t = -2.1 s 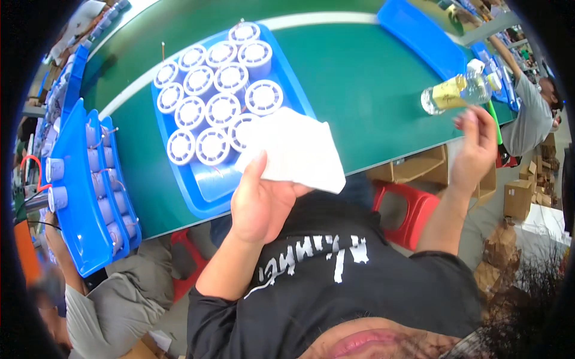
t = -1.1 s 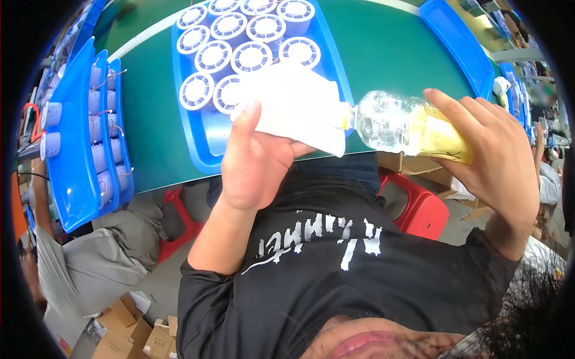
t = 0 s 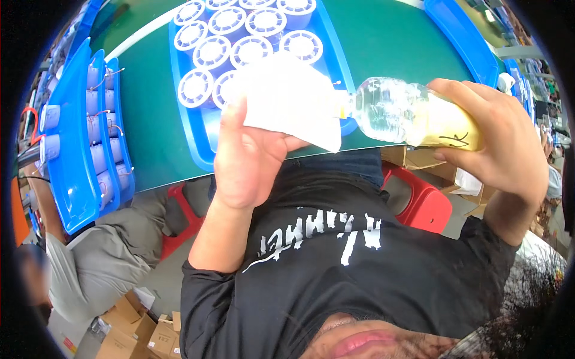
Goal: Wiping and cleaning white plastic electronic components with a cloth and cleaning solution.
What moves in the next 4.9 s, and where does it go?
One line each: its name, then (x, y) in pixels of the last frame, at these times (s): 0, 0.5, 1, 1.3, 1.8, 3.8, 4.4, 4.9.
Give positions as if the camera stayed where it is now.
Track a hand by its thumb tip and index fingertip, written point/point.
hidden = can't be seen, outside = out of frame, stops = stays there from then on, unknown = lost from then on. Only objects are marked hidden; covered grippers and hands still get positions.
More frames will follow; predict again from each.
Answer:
white cloth: (289, 99) (294, 91) (345, 108) (359, 113) (354, 106) (274, 142) (274, 158) (268, 147)
clear plastic bottle with yellow label: (411, 115) (425, 45) (425, 52) stops
left hand: (232, 89)/(291, 71) (247, 89)/(289, 70) (354, 125)/(356, 87) (328, 116)/(355, 116) (332, 100)/(344, 83) (260, 147)/(274, 124) (262, 165)/(276, 139) (245, 169)/(253, 118)
right hand: (455, 142)/(439, 77) (390, 57)/(403, 42) (379, 125)/(366, 109) (382, 125)/(364, 97) (387, 134)/(372, 103) unknown

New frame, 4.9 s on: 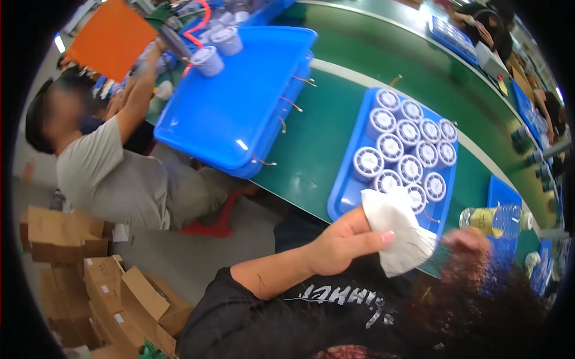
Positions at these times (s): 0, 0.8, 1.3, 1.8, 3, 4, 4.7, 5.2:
white cloth: (398, 232) (398, 222) (387, 212) (362, 255) (395, 235) (443, 237) (413, 237) (430, 238)
white cylindrical plastic component with wire: (208, 61) (208, 61) (208, 61) (203, 66) (377, 249) (390, 239) (379, 241) (387, 245)
left hand: (380, 236)/(396, 209) (386, 253)/(398, 207) (363, 233)/(371, 188) (201, 63)/(196, 48) (382, 272)/(397, 230) (388, 259)/(390, 208) (371, 250)/(395, 218) (385, 268)/(399, 215)
right hand: (451, 272)/(454, 233) (426, 244)/(388, 212) (421, 221)/(392, 200) (380, 254)/(360, 245) (391, 268)/(408, 231) (457, 258)/(423, 237) (425, 233)/(404, 235) (422, 254)/(409, 249)

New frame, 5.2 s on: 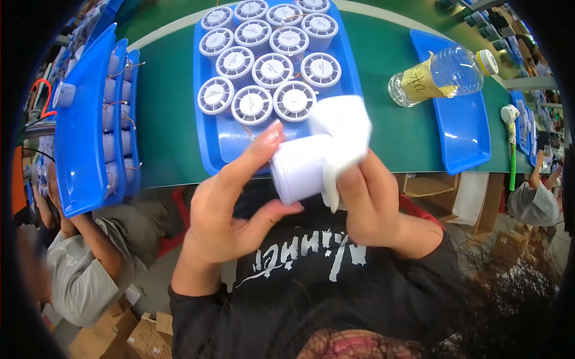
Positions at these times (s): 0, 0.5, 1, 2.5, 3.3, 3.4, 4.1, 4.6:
white cloth: (344, 139) (360, 154) (362, 145) (350, 147) (329, 139) (320, 136) (322, 143) (326, 149)
white cylindrical plastic component with wire: (301, 168) (308, 166) (309, 160) (291, 177) (263, 165) (249, 158) (221, 142) (223, 136)
left hand: (299, 206)/(273, 134) (293, 206)/(270, 129) (300, 197)/(282, 128) (276, 205)/(259, 141) (259, 194)/(235, 141) (244, 184)/(222, 138) (223, 157)/(206, 126) (80, 137)/(60, 127)
right hand: (339, 168)/(322, 165) (334, 182)/(327, 161) (342, 179)/(332, 156) (363, 132)/(326, 136) (357, 130)/(322, 122) (352, 128)/(317, 121) (343, 135)/(315, 135) (345, 140)/(323, 140)

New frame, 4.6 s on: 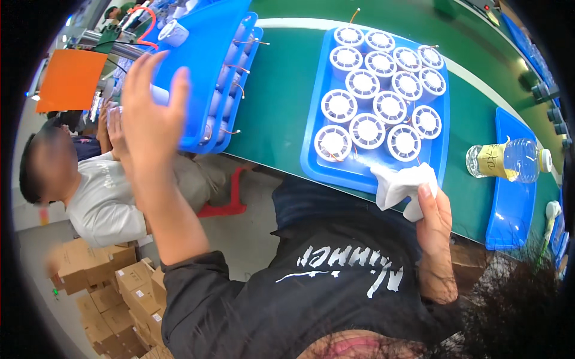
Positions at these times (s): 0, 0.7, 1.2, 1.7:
white cloth: (404, 187) (429, 150) (403, 192) (382, 294)
white cylindrical plastic component with wire: (158, 95) (350, 216) (378, 213) (380, 269)
left hand: (186, 77)/(168, 57) (328, 241)/(345, 166) (382, 235)/(385, 165) (343, 264)/(375, 241)
right hand: (423, 185)/(403, 178) (462, 155)/(433, 140) (376, 235)/(402, 192) (389, 212)/(349, 267)

